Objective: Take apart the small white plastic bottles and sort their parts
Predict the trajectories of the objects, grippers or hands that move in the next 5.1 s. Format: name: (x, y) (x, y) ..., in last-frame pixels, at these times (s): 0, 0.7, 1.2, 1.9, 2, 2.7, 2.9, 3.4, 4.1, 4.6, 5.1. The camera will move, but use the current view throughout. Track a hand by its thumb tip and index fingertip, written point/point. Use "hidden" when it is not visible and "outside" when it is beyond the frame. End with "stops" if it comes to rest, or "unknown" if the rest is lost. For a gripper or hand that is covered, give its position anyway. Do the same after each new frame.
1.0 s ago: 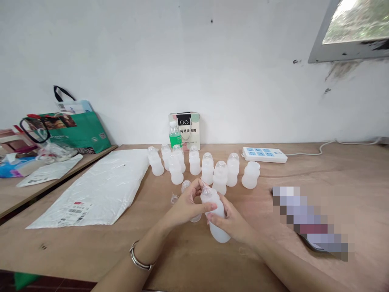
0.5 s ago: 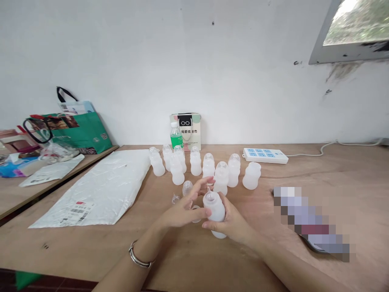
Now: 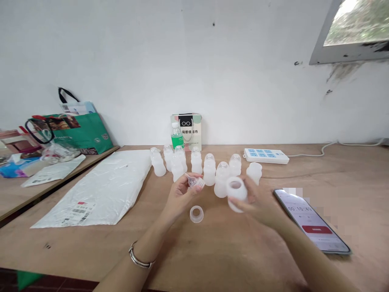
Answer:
white plastic bottle: (236, 194) (252, 186) stops
white plastic bottle: (222, 182) (222, 182) (222, 182) (222, 182) (222, 182) (222, 182) (222, 182) (222, 182) (222, 182) (224, 181) (219, 196)
translucent screw ring: (197, 184) (205, 190) (219, 197) (222, 199) (222, 201) (209, 207) (206, 218) (196, 213) (199, 233) (202, 226) (202, 226)
clear silicone nipple: (191, 181) (200, 187) (214, 194) (215, 196) (215, 199) (177, 190) (168, 209) (170, 215) stops
left hand: (202, 183)/(201, 179) (210, 196)/(209, 183) (215, 204)/(213, 195) (216, 202)/(217, 196) (217, 204)/(219, 201) (180, 192)/(178, 193) (169, 207)/(167, 208) (180, 207)/(171, 200) (189, 190)/(191, 181) (209, 181)/(211, 165) (227, 181)/(225, 171)
right hand: (230, 198)/(232, 189) (248, 182)/(262, 173) (217, 198)/(215, 192) (217, 201)/(224, 198) (217, 203)/(222, 200) (206, 214)/(210, 205) (202, 225)/(206, 216) (194, 221)/(198, 214) (197, 247)/(194, 232) (215, 195)/(227, 182) (211, 197)/(215, 183)

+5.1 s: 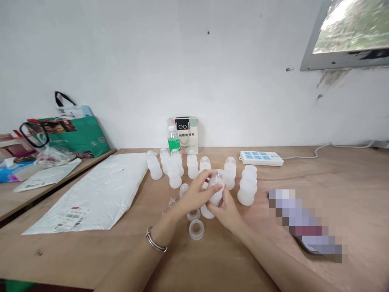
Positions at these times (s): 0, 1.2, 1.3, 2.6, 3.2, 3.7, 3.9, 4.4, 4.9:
white plastic bottle: (212, 200) (214, 200) (214, 200) (210, 203) (215, 198) (222, 188) stops
translucent screw ring: (216, 183) (210, 188) (209, 188) (201, 194) (206, 187) (195, 178) (198, 182) (214, 196) (209, 200)
clear silicone nipple: hidden (207, 179) (206, 179) (195, 188) (202, 181) (191, 175) (192, 180) (207, 193) (200, 194)
clear dome cap: (217, 178) (182, 182) (183, 188) hidden hidden hidden hidden hidden hidden
left hand: (221, 184)/(220, 174) (185, 187)/(185, 180) (184, 193)/(185, 184) (210, 190)/(202, 174) (206, 188)/(205, 173) (202, 180)/(196, 171) (206, 185)/(198, 179) (212, 195)/(211, 190) (209, 192)/(204, 195)
right hand: (206, 200)/(211, 187) (206, 205)/(210, 186) (206, 206)/(210, 186) (206, 208)/(207, 192) (208, 205)/(211, 190) (216, 192)/(227, 180) (216, 193)/(234, 179) (211, 202)/(213, 190) (204, 205)/(206, 196)

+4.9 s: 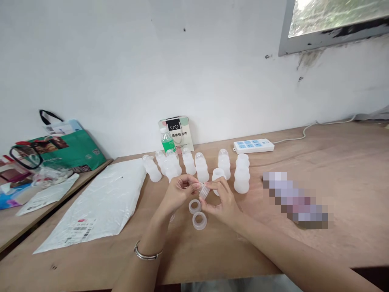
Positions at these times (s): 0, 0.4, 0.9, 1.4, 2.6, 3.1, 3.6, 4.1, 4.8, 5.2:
white plastic bottle: (224, 165) (224, 165) (224, 165) (224, 165) (222, 152) (208, 222) (215, 209) (219, 211) (214, 212) (210, 198)
translucent screw ring: (205, 191) (206, 195) (206, 208) (209, 220) stops
translucent screw ring: hidden hidden hidden hidden (231, 133) (194, 201) (199, 193) (206, 193) (199, 194) (198, 195)
clear silicone nipple: (198, 187) (160, 171) (168, 195) (168, 199) hidden (163, 198) stops
clear dome cap: (223, 154) (223, 154) (223, 154) (223, 154) (234, 126) (190, 195) (188, 189) (180, 181) (178, 181) (177, 181)
left hand: (205, 184)/(201, 188) (168, 167)/(163, 171) (165, 193)/(168, 192) (168, 186)/(170, 183) (166, 171)/(169, 166) (196, 188)/(197, 194) (175, 173)/(175, 184) (185, 178)/(179, 179) (198, 197)/(200, 175) (201, 190)/(199, 191)
right hand: (203, 197)/(202, 188) (205, 200)/(203, 192) (207, 215)/(212, 208) (210, 201)/(220, 203) (223, 139)/(227, 134) (190, 199)/(186, 195) (193, 198)/(205, 204) (203, 195)/(207, 195) (202, 200)/(204, 190) (210, 209)/(204, 195)

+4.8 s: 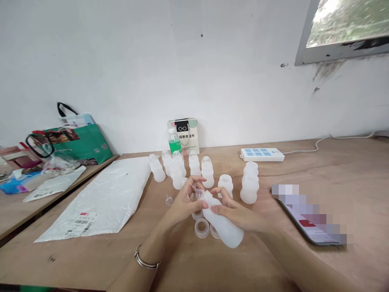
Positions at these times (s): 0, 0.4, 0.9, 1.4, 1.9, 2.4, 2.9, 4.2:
white plastic bottle: (223, 221) (218, 205) (239, 200) (236, 202) (234, 199) stops
translucent screw ring: (206, 200) (205, 200) (194, 192) (204, 193) (209, 203) (211, 210) (207, 242) (207, 239)
clear silicone nipple: (199, 193) (198, 197) (188, 190) (197, 191) (200, 199) (168, 190) (160, 209) (164, 212)
clear dome cap: (206, 161) (206, 161) (206, 161) (206, 161) (206, 161) (206, 161) (206, 161) (184, 160)
left hand: (206, 203)/(208, 180) (207, 195)/(205, 196) (200, 184)/(198, 188) (208, 202)/(201, 191) (206, 202)/(205, 197) (177, 188)/(172, 189) (160, 209)/(159, 207) (193, 162)/(187, 156)
right hand: (209, 206)/(210, 196) (215, 216)/(209, 200) (239, 201)/(243, 192) (231, 194)/(236, 183) (207, 211)/(200, 194) (212, 217)/(208, 208) (212, 252)/(209, 250) (202, 183)/(205, 166)

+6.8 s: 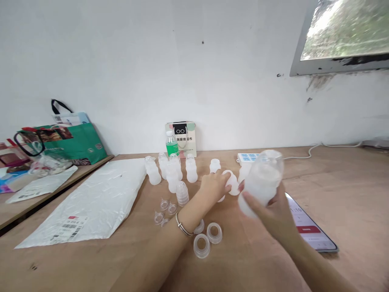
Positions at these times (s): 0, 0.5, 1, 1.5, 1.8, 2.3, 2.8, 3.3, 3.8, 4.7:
white plastic bottle: (232, 183) (225, 176) (224, 176) stops
white plastic bottle: (220, 193) (213, 175) stops
white plastic bottle: (260, 187) (250, 175) (236, 175) (241, 180) (229, 212) (235, 202) (236, 202) (232, 210) (221, 205) hidden
white plastic bottle: (245, 173) (241, 174) (237, 172) (231, 169) stops
translucent screw ring: (268, 168) (250, 162) (235, 164) (240, 164) (219, 192) (227, 189) (229, 186) (223, 191) (210, 199) (206, 191)
clear silicone nipple: hidden hidden hidden hidden hidden (222, 181) (226, 178) (219, 183) (201, 196) (197, 190)
clear dome cap: (271, 161) (249, 156) (235, 158) (240, 156) (214, 183) (159, 158) (181, 184) (191, 179) (190, 176) (190, 176)
left hand: (227, 185)/(226, 178) (224, 179)/(224, 171) (223, 179)/(222, 160) (220, 166)/(218, 156) (223, 178)/(225, 181) (167, 152)/(172, 153) (186, 189)/(186, 181) (203, 181)/(202, 170) (216, 196)/(207, 193) (212, 196)/(203, 185)
right hand: (242, 191)/(248, 179) (242, 172)/(243, 165) (230, 174)/(230, 167) (229, 181)/(232, 173) (217, 198)/(212, 189) (225, 199)/(225, 190) (226, 194)/(226, 186) (221, 200)/(217, 194) (216, 211)/(219, 199) unknown

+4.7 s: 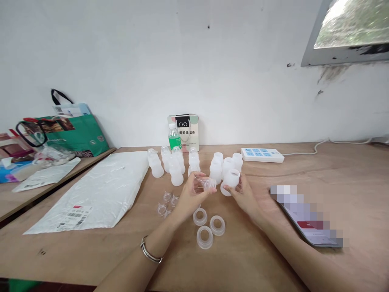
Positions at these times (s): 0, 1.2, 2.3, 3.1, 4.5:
translucent screw ring: (210, 185) (221, 203) (212, 208) stops
clear silicone nipple: (202, 183) (213, 200) (177, 217) stops
clear dome cap: (174, 160) (174, 160) (174, 160) (159, 154) (180, 182)
left hand: (216, 190)/(206, 179) (213, 200)/(216, 203) (178, 221)/(177, 217) (172, 158)/(166, 152) (184, 186)/(181, 177)

